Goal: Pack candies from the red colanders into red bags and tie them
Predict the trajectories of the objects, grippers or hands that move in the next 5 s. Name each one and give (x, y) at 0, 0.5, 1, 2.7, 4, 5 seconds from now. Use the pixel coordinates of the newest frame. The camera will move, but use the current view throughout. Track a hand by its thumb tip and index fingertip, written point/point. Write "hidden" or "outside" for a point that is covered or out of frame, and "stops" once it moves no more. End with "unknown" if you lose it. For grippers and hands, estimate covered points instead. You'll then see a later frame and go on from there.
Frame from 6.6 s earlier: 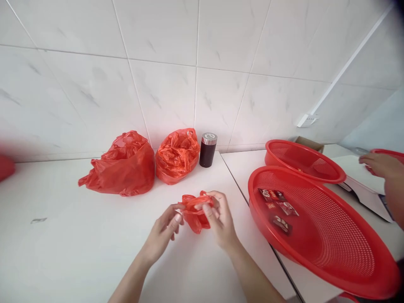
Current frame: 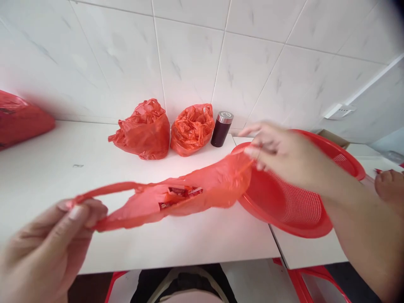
red plastic bag: (180, 195) (187, 208) (178, 170) (173, 189) (181, 184) (183, 186)
right hand: (240, 169)/(228, 159) (239, 137)/(237, 127) (190, 126)/(169, 114) (217, 165)/(219, 175) (191, 175)/(190, 173) (200, 171)/(204, 167)

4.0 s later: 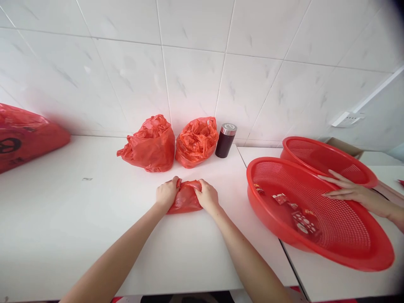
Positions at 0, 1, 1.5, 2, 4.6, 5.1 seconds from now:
red plastic bag: (186, 197) (188, 200) (161, 203) (55, 216) stops
red plastic bag: hidden hidden hidden hidden (202, 201) (178, 207)
right hand: (196, 188)/(195, 185) (205, 184)/(209, 179) (205, 183)/(206, 180) (204, 185)/(204, 182) (208, 184)/(209, 178) (202, 189)/(200, 191)

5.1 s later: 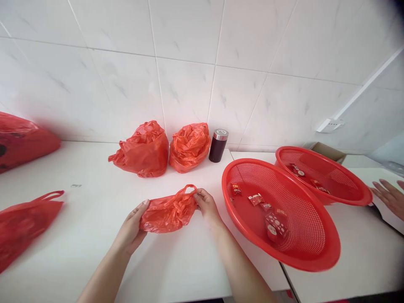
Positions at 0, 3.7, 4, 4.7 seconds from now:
red plastic bag: (169, 212) hidden (189, 238) (193, 245)
few small red wrapped candies: (235, 191) (234, 188) (242, 164) (190, 244)
right hand: (193, 193)/(192, 195) (235, 193)/(232, 191) (233, 173)/(235, 172) (253, 202)/(248, 178)

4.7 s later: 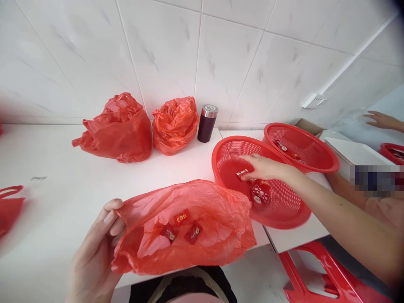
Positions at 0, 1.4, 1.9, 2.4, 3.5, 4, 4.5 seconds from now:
red plastic bag: (184, 227) (182, 235) (183, 233) (186, 232) (180, 248) (158, 249) (141, 201)
few small red wrapped candies: (182, 228) (183, 228) (182, 226) (184, 229) (188, 233) hidden hidden
few red wrapped candies: (244, 174) (175, 235) (175, 240) (177, 242) hidden hidden hidden
red and white patterned candy packets: (260, 194) (260, 194) (256, 196) (251, 172) (168, 244) hidden hidden
left hand: (121, 212)/(118, 208) (117, 223)/(116, 210) (118, 228)/(121, 215) (117, 228)/(119, 211) unknown
right hand: (242, 179)/(238, 156) (196, 217)/(184, 189) (256, 204)/(249, 187) (238, 186)/(240, 177) (238, 244)/(244, 238) (262, 188)/(287, 193) (244, 92)/(264, 81)

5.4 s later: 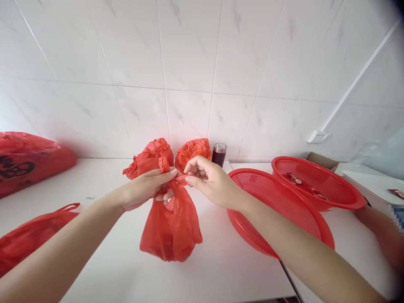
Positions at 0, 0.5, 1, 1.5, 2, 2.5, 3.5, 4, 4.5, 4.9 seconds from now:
red plastic bag: (171, 223) (174, 207) (168, 231) (169, 218) (174, 218) (169, 222) (167, 220) (171, 243) (161, 228) (167, 219)
left hand: (178, 171)/(172, 190) (162, 192)/(174, 190) (155, 208)/(160, 217) (148, 203)/(152, 212) unknown
right hand: (186, 182)/(188, 179) (180, 177)/(173, 172) (184, 188)/(189, 199) (189, 182)/(191, 191) (185, 197)/(188, 194) (181, 202)/(179, 196) (203, 175)/(202, 175) (219, 173)/(223, 179) (208, 176)/(207, 172) (156, 173)/(150, 170)

